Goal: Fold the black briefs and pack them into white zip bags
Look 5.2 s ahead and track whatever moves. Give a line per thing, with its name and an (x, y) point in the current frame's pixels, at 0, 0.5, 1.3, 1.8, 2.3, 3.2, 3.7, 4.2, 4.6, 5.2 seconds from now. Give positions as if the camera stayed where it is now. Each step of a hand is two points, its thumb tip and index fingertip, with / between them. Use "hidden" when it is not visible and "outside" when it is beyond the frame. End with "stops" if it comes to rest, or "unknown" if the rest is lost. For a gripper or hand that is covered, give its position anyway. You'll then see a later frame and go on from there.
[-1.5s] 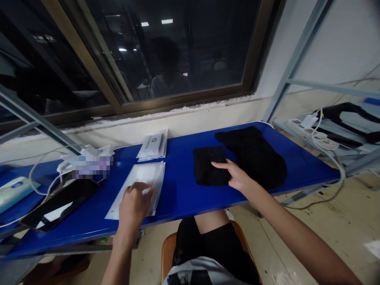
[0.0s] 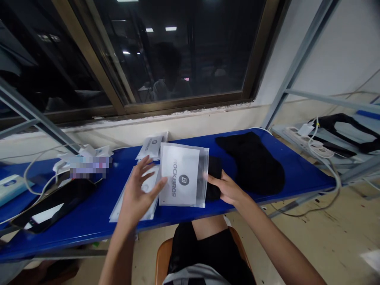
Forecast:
folded black briefs: (212, 179) (200, 172) (172, 158) (177, 163) hidden hidden hidden hidden hidden hidden
white zip bag: (183, 176) (176, 177) (170, 172) (188, 166) (211, 170) (153, 140) (160, 146) (147, 146) stops
black briefs: (254, 162) (254, 162) (254, 162) (254, 162) (254, 162) (254, 162) (254, 162) (254, 162) (249, 154) (239, 144)
left hand: (169, 180)/(154, 159) (180, 184)/(176, 176) (167, 172)/(165, 168) (219, 167)/(222, 163) (180, 154)/(181, 157) (154, 135)/(146, 129) (167, 143)/(162, 134) (166, 135)/(156, 129) (202, 140)/(198, 126) (212, 133)/(206, 135)
right hand: (205, 175)/(203, 169) (194, 182)/(191, 161) (196, 181)/(194, 161) (214, 167)/(210, 171) (238, 163)/(231, 163) (195, 180)/(191, 182) (198, 182)/(191, 187) (243, 126)/(242, 126) (229, 128)/(233, 127) (251, 107)/(251, 105)

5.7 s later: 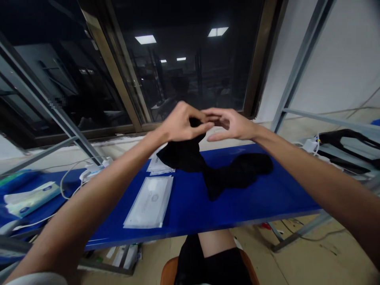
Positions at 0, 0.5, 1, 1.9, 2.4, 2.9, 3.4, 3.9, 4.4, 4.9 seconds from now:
black briefs: (187, 152) (152, 166) (178, 132) (192, 117) (206, 197) (208, 197) (199, 186) (202, 188) (205, 181) (204, 186)
crumpled black briefs: (246, 170) (246, 170) (246, 170) (246, 170) (246, 169) (250, 165) (247, 162) stops
right hand: (211, 142)/(198, 118) (206, 135)/(218, 138) (224, 101)/(227, 101) (221, 96)/(229, 97) (239, 176)/(235, 170) (240, 161)/(233, 156) (215, 160)/(219, 160) (217, 159)/(221, 158) (217, 157)/(220, 156) (213, 161)/(216, 161)

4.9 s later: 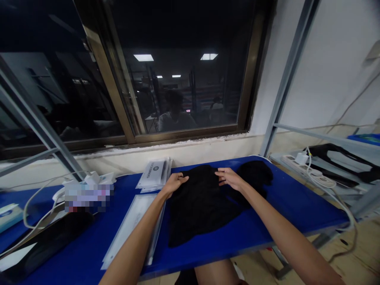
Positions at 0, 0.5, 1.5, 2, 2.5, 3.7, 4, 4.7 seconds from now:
black briefs: (202, 203) (208, 197) (205, 201) (207, 196) (207, 197) (207, 209) (214, 218) (214, 214)
left hand: (193, 178)/(186, 181) (187, 179)/(188, 180) (196, 182)/(194, 180) (197, 193)/(204, 183) (200, 220)/(205, 209) (201, 216)/(202, 196) (200, 223)/(206, 204) (188, 204)/(194, 201)
right hand: (211, 176)/(214, 175) (219, 174)/(218, 175) (217, 176)/(210, 173) (224, 175)/(218, 177) (230, 172)/(223, 171) (225, 231)/(212, 204) (244, 273)/(226, 235) (235, 197)/(232, 198)

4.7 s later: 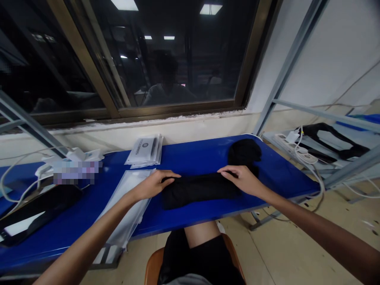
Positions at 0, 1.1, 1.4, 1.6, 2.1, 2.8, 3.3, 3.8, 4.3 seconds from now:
black briefs: (201, 188) (198, 186) (197, 185) (201, 184) (196, 180) (200, 183) stops
left hand: (175, 180)/(182, 177) (172, 201)/(177, 197) (167, 198)/(173, 197) (180, 186)/(187, 182) (183, 176)/(188, 172) (170, 176)/(181, 172) (170, 174)/(177, 169) (166, 171)/(169, 173) (183, 190)/(193, 187)
right hand: (222, 173)/(219, 174) (228, 195)/(216, 191) (231, 194)/(218, 189) (228, 196)/(216, 184) (213, 170)/(215, 167) (226, 198)/(218, 194) (218, 199)/(216, 197) (221, 202)/(215, 201) (229, 203)/(223, 201)

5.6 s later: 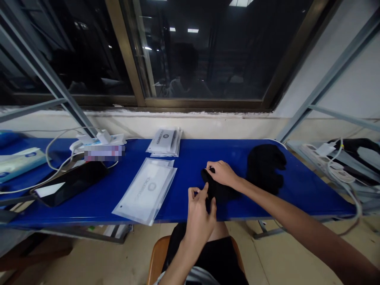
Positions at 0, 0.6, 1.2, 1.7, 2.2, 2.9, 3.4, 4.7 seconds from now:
black briefs: (218, 190) (212, 195) (217, 206) (215, 199) (222, 199) (229, 183) (217, 194) (206, 205)
white zip bag: (147, 192) (147, 192) (147, 192) (147, 192) (147, 192) (149, 187) (149, 190) (175, 176)
left hand: (211, 198)/(210, 182) (212, 202)/(211, 198) (197, 191)/(197, 184) (209, 182)/(204, 179) (203, 177)/(203, 170) (159, 190)/(160, 186) (214, 203)/(204, 176) (175, 197)/(179, 182)
right hand: (207, 169)/(207, 172) (207, 190)/(200, 177) (220, 194)/(212, 183) (223, 192)/(212, 184) (209, 187)/(209, 186) (235, 166)/(226, 169) (219, 185)/(214, 180) (204, 202)/(197, 189)

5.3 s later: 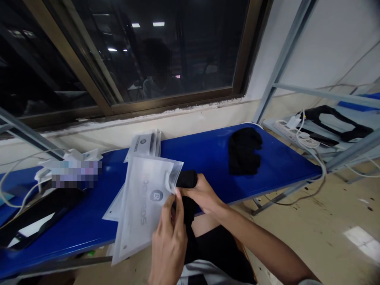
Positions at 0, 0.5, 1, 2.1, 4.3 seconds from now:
black briefs: (188, 190) (204, 199) (195, 195) hidden hidden
white zip bag: (146, 204) (172, 194) (174, 204) (183, 176) (147, 144)
left hand: (175, 218)/(182, 193) (157, 207)/(152, 191) (179, 209)/(171, 201) (200, 182)/(203, 171) (152, 138)/(143, 135)
right hand: (172, 191)/(174, 185) (193, 195)/(186, 185) (184, 207)/(173, 193) (205, 169)/(197, 172) unknown

